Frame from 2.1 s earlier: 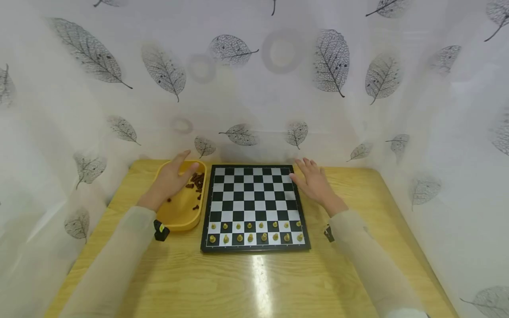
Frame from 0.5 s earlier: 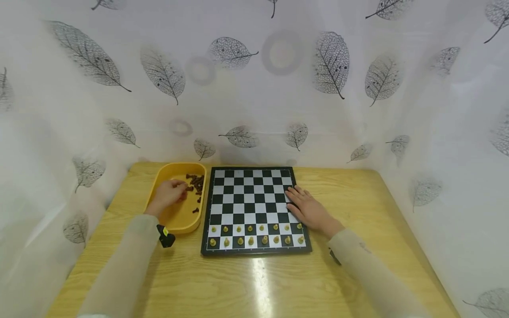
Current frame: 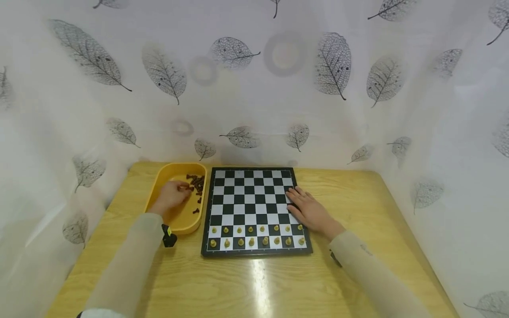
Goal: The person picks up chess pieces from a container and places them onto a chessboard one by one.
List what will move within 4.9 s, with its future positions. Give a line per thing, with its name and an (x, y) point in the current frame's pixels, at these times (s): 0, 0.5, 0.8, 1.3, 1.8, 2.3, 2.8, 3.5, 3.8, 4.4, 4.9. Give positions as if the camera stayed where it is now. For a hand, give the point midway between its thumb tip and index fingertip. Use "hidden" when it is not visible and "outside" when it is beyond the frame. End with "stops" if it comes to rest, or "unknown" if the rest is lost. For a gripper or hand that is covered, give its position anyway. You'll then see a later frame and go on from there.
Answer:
dark brown chess piece: (191, 188) (191, 188) (190, 189) (189, 191) (188, 189) (192, 177) (208, 166) (228, 164) (237, 164) (255, 166) (265, 164)
left hand: (188, 188) (192, 190) (191, 191) (191, 193) (191, 191) (193, 178) (211, 167) (232, 166) (242, 166) (260, 168) (267, 167)

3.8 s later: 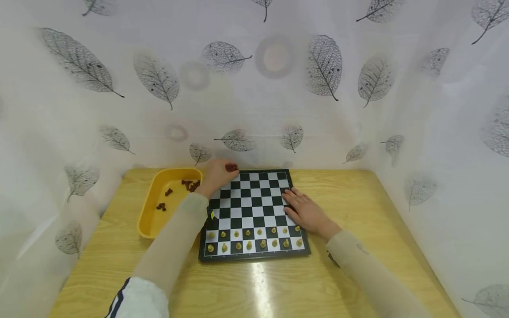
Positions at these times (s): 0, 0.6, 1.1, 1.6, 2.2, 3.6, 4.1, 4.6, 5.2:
dark brown chess piece: (232, 167) (251, 168) (260, 166) (268, 168) (270, 171) stops
left hand: (238, 169) (255, 171) (263, 169) (272, 171) (274, 174) (276, 175) (268, 172) (250, 163) (211, 161)

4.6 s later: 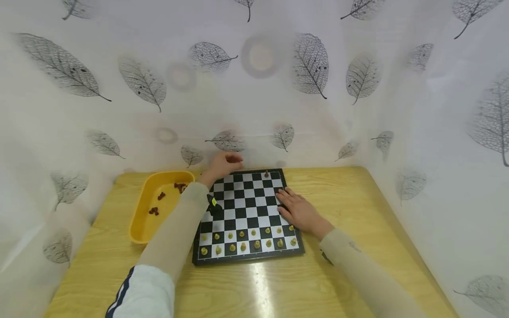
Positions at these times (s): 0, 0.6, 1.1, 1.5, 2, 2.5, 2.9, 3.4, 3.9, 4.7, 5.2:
left hand: (242, 163) (202, 162) (187, 172) (179, 178) (177, 182) stops

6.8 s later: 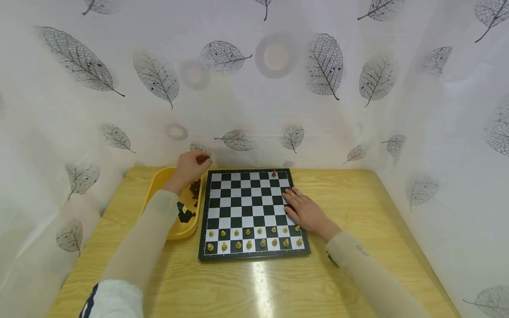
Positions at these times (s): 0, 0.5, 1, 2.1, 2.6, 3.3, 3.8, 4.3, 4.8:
dark brown chess piece: (203, 159) (215, 163) (230, 165) (252, 169) (261, 171) (263, 171) stops
left hand: (209, 160) (221, 164) (236, 166) (256, 172) (264, 174) (266, 174) (265, 174) (266, 174) (252, 160)

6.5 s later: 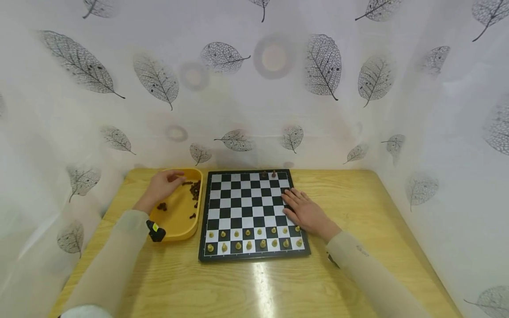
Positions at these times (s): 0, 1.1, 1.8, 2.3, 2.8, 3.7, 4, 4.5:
tall dark brown chess piece: (187, 183) (187, 183) (188, 183) (186, 184) (185, 177) (183, 166) (190, 163) (202, 161)
left hand: (184, 176) (184, 182) (185, 183) (185, 188) (186, 182) (188, 168) (195, 164) (207, 163)

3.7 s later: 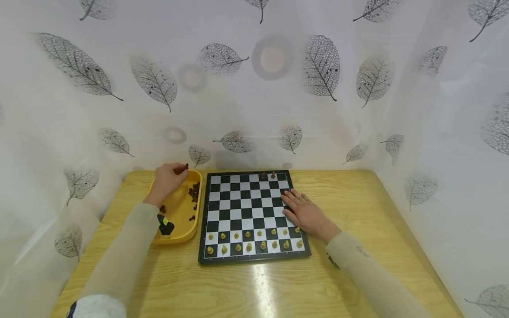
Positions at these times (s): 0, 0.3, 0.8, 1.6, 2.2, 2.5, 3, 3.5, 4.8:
tall dark brown chess piece: (182, 168) (188, 165) (201, 162) (220, 164) (231, 167) (233, 168) (236, 169) (242, 169) (252, 172)
left hand: (187, 170) (194, 166) (206, 164) (225, 167) (236, 170) (238, 171) (241, 172) (246, 172) (256, 175)

